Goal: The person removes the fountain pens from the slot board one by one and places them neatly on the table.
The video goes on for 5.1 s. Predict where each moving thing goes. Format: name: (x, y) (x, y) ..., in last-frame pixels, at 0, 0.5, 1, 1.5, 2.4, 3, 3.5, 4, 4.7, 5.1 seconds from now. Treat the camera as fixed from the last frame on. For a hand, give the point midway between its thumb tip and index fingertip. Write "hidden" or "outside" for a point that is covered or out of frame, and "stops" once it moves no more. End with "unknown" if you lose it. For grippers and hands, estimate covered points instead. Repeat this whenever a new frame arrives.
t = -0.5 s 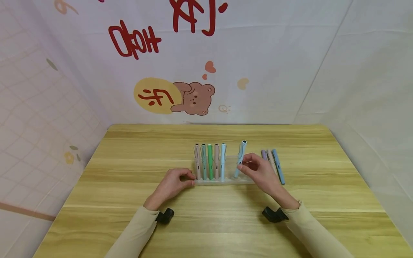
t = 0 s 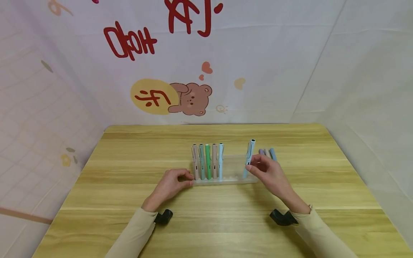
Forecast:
light blue fountain pen: (249, 158) (263, 162) (276, 164) (285, 174) (297, 175) (289, 170) (286, 170) stops
right hand: (249, 166) (261, 167) (274, 167) (283, 169) (294, 167) (289, 169) (285, 171) stops

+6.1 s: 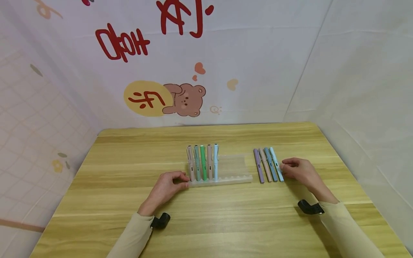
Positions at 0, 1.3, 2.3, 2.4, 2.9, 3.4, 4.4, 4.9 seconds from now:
right hand: (283, 166) (256, 167) (230, 170) (228, 170) (221, 168) (215, 171) (216, 168) (222, 166)

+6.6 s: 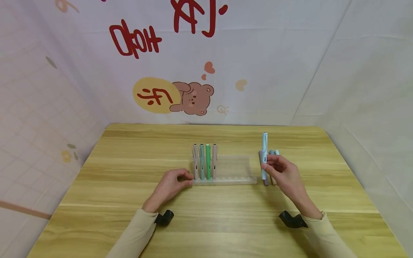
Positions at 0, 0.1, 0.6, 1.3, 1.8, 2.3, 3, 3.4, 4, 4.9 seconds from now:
light blue fountain pen: (265, 156) (267, 156) (277, 156) (290, 154) (292, 157) (293, 161) (290, 165) stops
right hand: (265, 163) (267, 163) (278, 163) (290, 161) (293, 163) (295, 166) (291, 170) stops

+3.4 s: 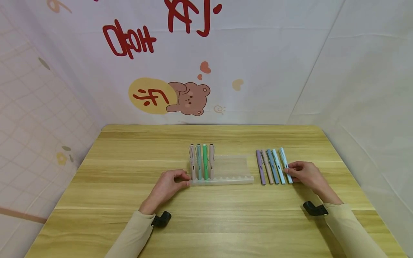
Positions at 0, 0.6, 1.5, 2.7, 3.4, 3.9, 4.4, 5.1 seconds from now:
light blue fountain pen: (286, 166) (286, 165) (284, 166) (276, 167) stops
right hand: (288, 171) (287, 171) (287, 171) (253, 163) (225, 170) (214, 171) stops

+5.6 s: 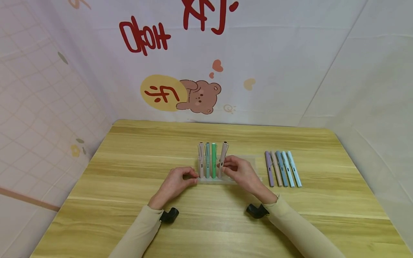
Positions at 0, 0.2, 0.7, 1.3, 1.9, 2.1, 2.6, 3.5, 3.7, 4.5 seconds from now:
pinkish beige fountain pen: (223, 160) (223, 160) (226, 160) (233, 159) (243, 158) (248, 158) (262, 157) (284, 157) (289, 157) (306, 160)
right hand: (221, 167) (221, 168) (224, 168) (230, 167) (241, 167) (246, 167) (260, 167) (283, 165) (289, 164) (307, 166)

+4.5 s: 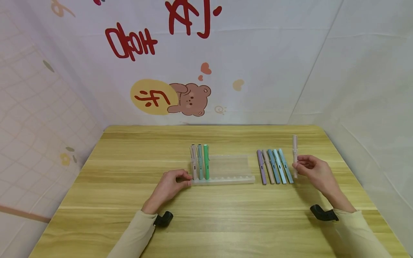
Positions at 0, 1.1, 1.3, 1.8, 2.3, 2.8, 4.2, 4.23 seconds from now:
pinkish beige fountain pen: (296, 156) (294, 164) stops
right hand: (297, 162) (296, 170) (296, 170) (296, 171) (296, 171) (295, 171) (292, 159) (290, 159)

